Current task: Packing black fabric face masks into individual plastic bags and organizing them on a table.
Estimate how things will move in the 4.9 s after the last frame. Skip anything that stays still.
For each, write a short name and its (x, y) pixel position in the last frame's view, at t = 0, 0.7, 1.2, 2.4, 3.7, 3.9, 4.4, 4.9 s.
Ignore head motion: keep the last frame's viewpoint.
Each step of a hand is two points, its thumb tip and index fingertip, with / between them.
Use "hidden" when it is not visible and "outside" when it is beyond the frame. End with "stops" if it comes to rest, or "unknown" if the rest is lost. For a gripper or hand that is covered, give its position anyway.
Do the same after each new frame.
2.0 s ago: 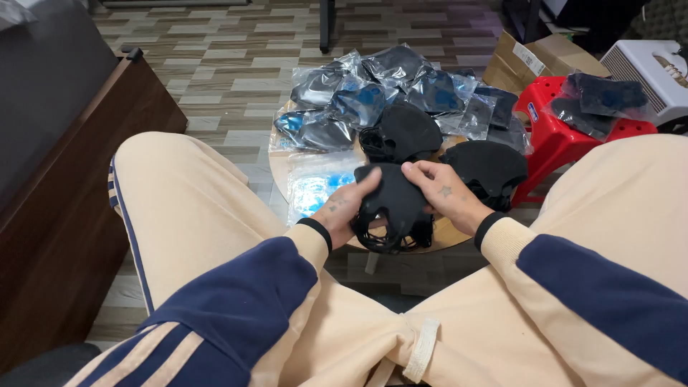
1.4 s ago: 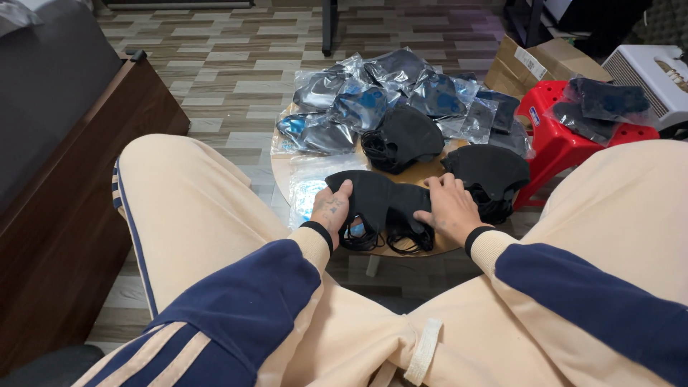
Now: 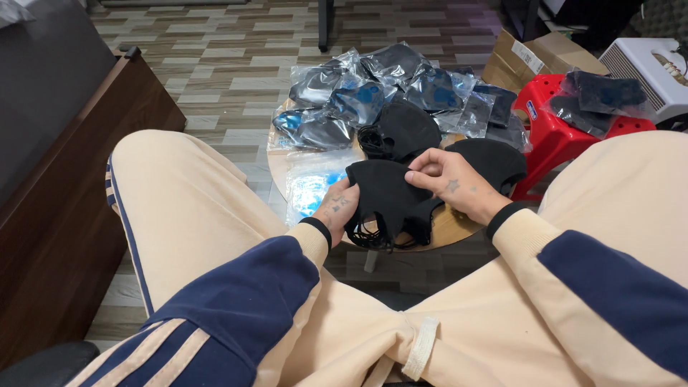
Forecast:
stack of black masks: (378, 198) (388, 195) (389, 190) (357, 193) (381, 197) (388, 195) (388, 188) (388, 200)
black fabric mask: hidden hidden hidden (404, 205) (395, 193) (393, 193) hidden hidden
left hand: (376, 169)/(368, 175) (370, 157)/(380, 173) (353, 146)/(373, 145) (344, 171)/(337, 178) (372, 150)/(379, 172) (373, 158)/(373, 176) (351, 144)/(373, 142) (383, 174)/(383, 182)
right hand: (409, 178)/(410, 170) (404, 170)/(402, 178) (407, 162)/(398, 172) (414, 209)/(413, 204) (408, 180)/(414, 176) (406, 173)/(413, 163) (408, 160)/(397, 174) (401, 165)/(398, 181)

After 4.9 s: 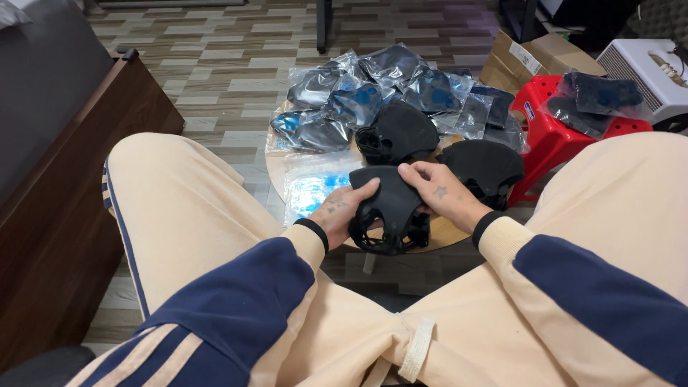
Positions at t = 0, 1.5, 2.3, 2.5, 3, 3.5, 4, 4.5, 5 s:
stack of black masks: (387, 202) (353, 193) (380, 199) (387, 196) (390, 188) (399, 197) (417, 168) stops
black fabric mask: hidden (419, 177) (395, 197) (395, 195) hidden hidden hidden hidden hidden
left hand: (382, 176)/(381, 184) (333, 177)/(320, 185) (388, 176)/(378, 182) (375, 139)/(376, 172) (354, 139)/(371, 141) (382, 174)/(380, 170) (339, 185)/(329, 182) (334, 192)/(315, 188) (307, 208)/(301, 187)
right hand: (400, 167)/(397, 184) (440, 160)/(438, 156) (405, 181)/(408, 173) (407, 179)/(411, 172) (408, 161)/(403, 178) (404, 163)/(405, 168) (420, 159)/(426, 162) stops

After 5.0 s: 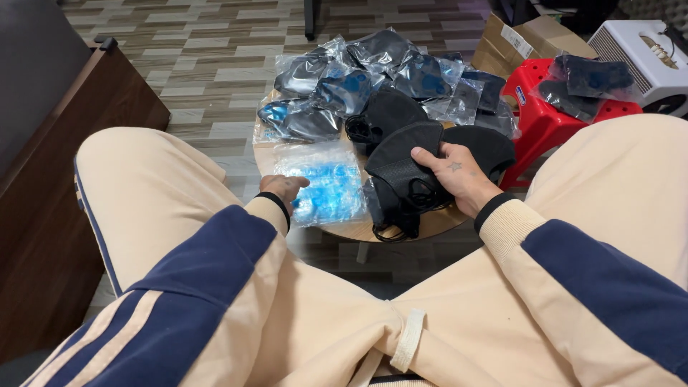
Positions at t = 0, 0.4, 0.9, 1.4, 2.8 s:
stack of black masks: (406, 160) (399, 158) (407, 129) (404, 140) (381, 152)
clear plastic bag: (319, 184) (319, 170) (349, 161) (371, 184) (381, 150)
left hand: (298, 201)/(291, 180) (314, 153)/(308, 152) (357, 168)/(350, 163) (371, 179)/(362, 170) (352, 144)/(343, 133)
right hand: (408, 150)/(414, 154) (401, 150)/(406, 149) (412, 122)/(414, 118) (395, 137)/(393, 127) (395, 154)/(395, 155)

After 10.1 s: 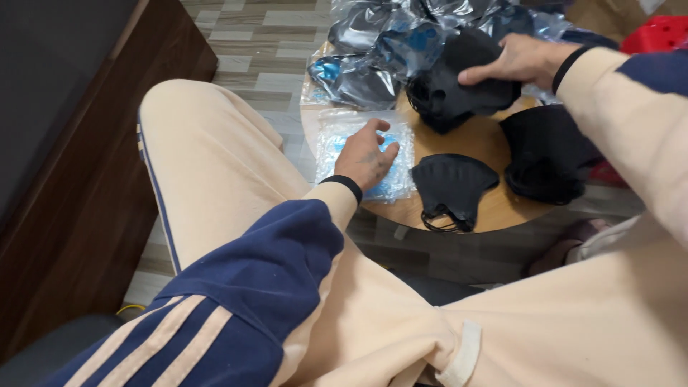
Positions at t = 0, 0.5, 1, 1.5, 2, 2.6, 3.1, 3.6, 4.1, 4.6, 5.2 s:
thick pile of black masks: (462, 80) (512, 163) (444, 205) (486, 251) stops
black fabric mask: hidden hidden hidden hidden (457, 164) (460, 169) (402, 157) (410, 161) (407, 154) (401, 139) (432, 169)
black fabric mask: hidden hidden hidden hidden hidden hidden (462, 168) (462, 168) (468, 164) (445, 175) (446, 173)
left hand: (396, 144)/(387, 131) (388, 138)/(381, 129) (400, 162)/(392, 157) (407, 157)/(397, 149) (409, 153)/(400, 148) (466, 143)/(443, 142) (403, 136)/(391, 141) (405, 149)/(392, 144) (404, 136)/(394, 140) (418, 129)/(412, 138) (434, 128)/(436, 151)
right hand: (459, 80)/(496, 52) (504, 123)/(490, 109) (458, 183)/(452, 150) (471, 170)/(479, 125) (482, 175)/(489, 143) (487, 147)/(476, 139) (480, 169)/(484, 147) (478, 181)/(485, 148) (490, 161)/(498, 147) (479, 158)/(473, 147) (465, 147)/(470, 135)

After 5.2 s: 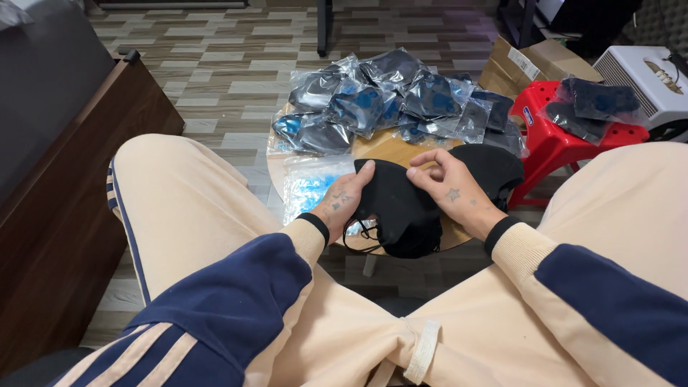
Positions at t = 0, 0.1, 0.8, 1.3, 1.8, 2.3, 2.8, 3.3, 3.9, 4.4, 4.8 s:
black fabric mask: (383, 193) (389, 194) (411, 179) (421, 173) (388, 185) (364, 181) (361, 174) (369, 163) (386, 191) (390, 190) (393, 189)
black fabric mask: (394, 196) (392, 194) (412, 179) (421, 172) (388, 185) (364, 181) (361, 174) (369, 163) hidden hidden hidden
black fabric mask: hidden hidden hidden hidden hidden (411, 193) (410, 190) (395, 202) (394, 192) stops
left hand: (378, 157)/(384, 179) (377, 156)/(384, 175) (396, 172)/(394, 170) (404, 195)/(398, 189) (379, 163)/(374, 175) (354, 165)/(350, 175) (350, 158)/(347, 170) (366, 163)/(367, 174) (380, 156)/(392, 172) (367, 140)/(376, 147) (359, 140)/(378, 142)
right hand: (407, 174)/(410, 165) (410, 170)/(408, 170) (430, 159)/(421, 168) (443, 144)/(435, 154) (416, 162)/(412, 166) (418, 208)/(426, 178) (428, 179)/(428, 170) (410, 182)/(399, 176) (407, 174)/(412, 169) (413, 169)/(405, 173) (413, 167)/(404, 175)

